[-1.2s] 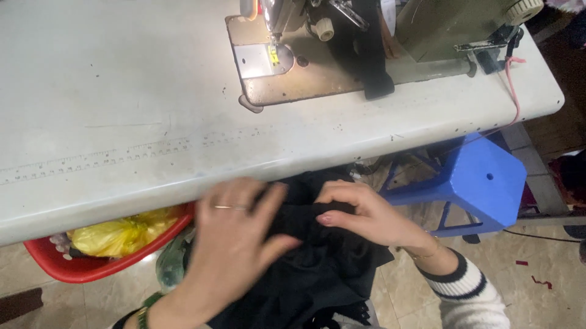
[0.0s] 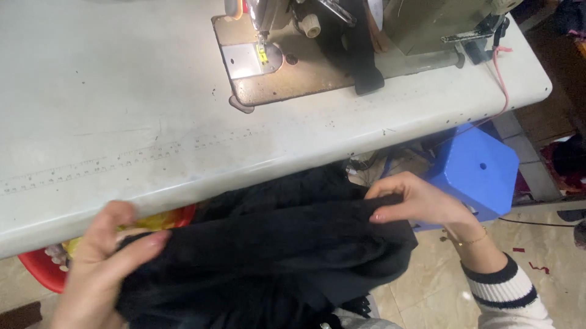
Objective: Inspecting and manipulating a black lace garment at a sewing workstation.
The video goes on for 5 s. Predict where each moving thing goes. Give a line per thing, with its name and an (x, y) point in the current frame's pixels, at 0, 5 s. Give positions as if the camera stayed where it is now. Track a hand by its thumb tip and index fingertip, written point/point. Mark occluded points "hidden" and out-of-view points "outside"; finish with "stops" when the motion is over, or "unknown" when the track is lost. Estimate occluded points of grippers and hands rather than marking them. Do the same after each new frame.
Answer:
black lace garment: (270, 251) (336, 238)
left hand: (163, 239)/(132, 224) (284, 282)/(283, 263)
right hand: (371, 219)/(363, 212) (535, 221)/(522, 215)

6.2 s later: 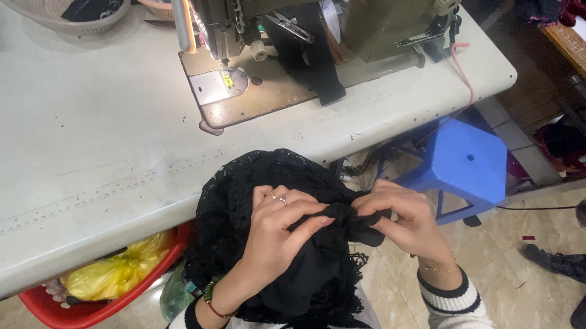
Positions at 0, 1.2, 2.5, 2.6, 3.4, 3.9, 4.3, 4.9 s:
black lace garment: (298, 242) (293, 246) (285, 244) (287, 244) (280, 255) (283, 245) stops
left hand: (330, 220)/(328, 213) (316, 204)/(317, 200) (325, 223)/(318, 190) (322, 222)/(318, 191) (322, 225)/(309, 176) (302, 218)/(292, 205) (299, 210)/(301, 202) (304, 214)/(311, 207)
right hand: (363, 217)/(358, 217) (355, 206)/(351, 200) (369, 211)/(365, 210) (364, 208)/(363, 206) (350, 219)/(342, 211) (341, 205)/(339, 194) (339, 212)/(329, 202) (338, 211)/(332, 206)

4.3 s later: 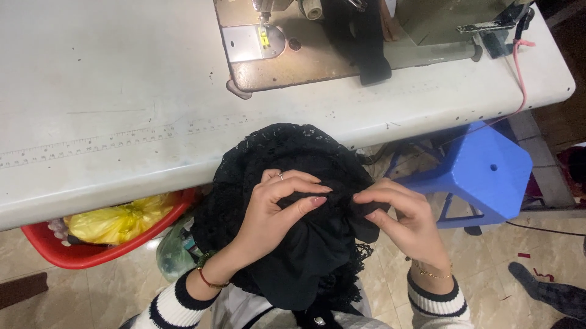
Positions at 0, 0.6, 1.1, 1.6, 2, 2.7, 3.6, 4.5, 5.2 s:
black lace garment: (298, 228) (300, 230) (295, 225) (287, 226) (356, 237) (344, 264) (250, 266) (302, 237) (292, 254)
left hand: (324, 199)/(327, 191) (328, 204)/(337, 199) (336, 250)/(326, 228) outside/(311, 289) (337, 272)/(322, 252) (207, 270)/(230, 262) (321, 257)/(312, 239) (311, 248)/(312, 228) (279, 216)/(255, 182)
right hand: (364, 208)/(355, 195) (362, 206)/(356, 200) (358, 251)/(348, 238) (407, 308)/(384, 296) outside (438, 302)/(437, 291) (364, 261)/(366, 251) (451, 219)/(463, 221) (380, 236)/(380, 228)

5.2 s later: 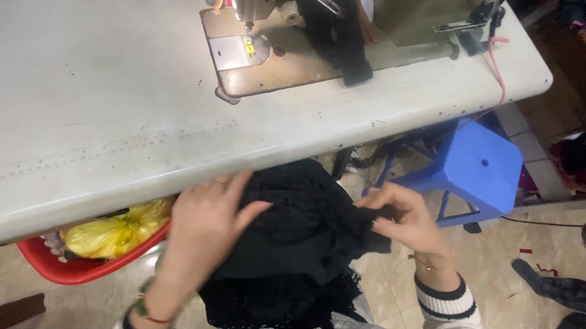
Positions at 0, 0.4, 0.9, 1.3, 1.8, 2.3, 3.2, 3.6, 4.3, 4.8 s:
black lace garment: (284, 242) (286, 254) (311, 229) (323, 210) (322, 213) (315, 221) (295, 230) (299, 231) (298, 223) (307, 230)
left hand: (270, 206)/(246, 174) (328, 218)/(329, 203) (330, 249)/(311, 242) (320, 249)/(317, 239) (314, 254)/(310, 260) (333, 219)/(316, 230) (304, 192)/(280, 205) (318, 195)/(293, 210) (338, 281)/(321, 254) (289, 265)/(287, 257)
right hand: (369, 220)/(369, 213) (359, 222)/(355, 212) (360, 247)/(361, 245) (360, 250)/(346, 246) (361, 257)/(354, 255) (361, 215)/(350, 208) (387, 202)/(383, 195) (384, 203)/(369, 172) (381, 256)/(379, 250) (445, 239)/(446, 234)

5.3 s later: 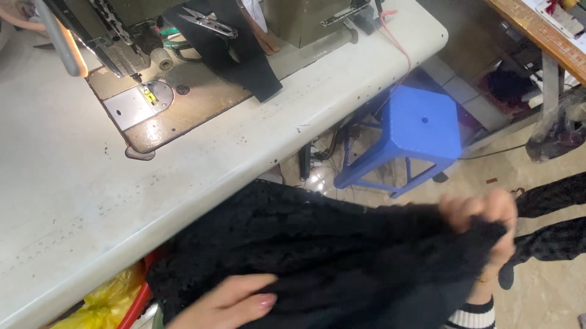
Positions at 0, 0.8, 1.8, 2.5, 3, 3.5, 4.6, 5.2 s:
black lace garment: (316, 260) (250, 252) (247, 251) (231, 266) (248, 258) (262, 267) (266, 269) (245, 286)
left hand: (266, 302)/(278, 280) (308, 272)/(307, 266) (302, 284)/(294, 280) (307, 278)/(281, 295) (272, 264)/(255, 292) (256, 246)/(230, 273) (255, 251)/(253, 259) (256, 245)/(233, 242)
right hand: (495, 240)/(489, 223) (338, 270)/(332, 271) (337, 276)/(326, 277) (316, 275)/(317, 272) (313, 254)/(314, 247) (317, 218)/(316, 215) (352, 206)/(346, 212) (277, 262)/(270, 245)

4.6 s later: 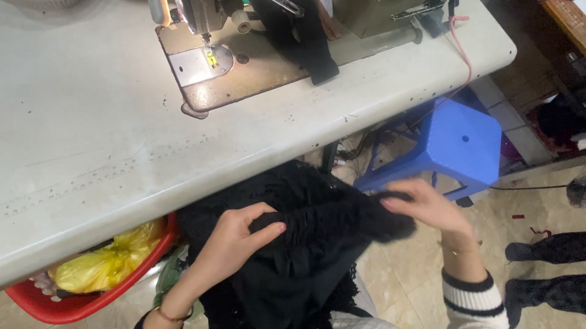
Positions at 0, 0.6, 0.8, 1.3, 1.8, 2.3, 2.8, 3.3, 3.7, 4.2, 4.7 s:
black lace garment: (288, 245) (267, 255) (272, 250) (299, 255) (291, 258) (287, 252) (297, 247) (279, 245) (275, 245) (286, 241) (242, 239)
left hand: (284, 224)/(279, 231) (284, 219)/(263, 211) (244, 227)/(222, 224) (180, 253)/(144, 257) (314, 235)/(295, 191) (282, 235)/(247, 250) (238, 243)/(200, 262) (264, 226)/(243, 188) (255, 201)/(251, 205) (258, 213)/(252, 206) (306, 257)/(291, 260)
right hand: (383, 203)/(374, 209) (302, 240)/(297, 222) (340, 225)/(332, 219) (464, 214)/(478, 212) (328, 215)/(338, 213) (350, 249)/(343, 239) (403, 212)/(412, 210) (325, 189)/(330, 199) (329, 205)/(320, 180) (386, 175)/(394, 174) (282, 264)/(262, 224)

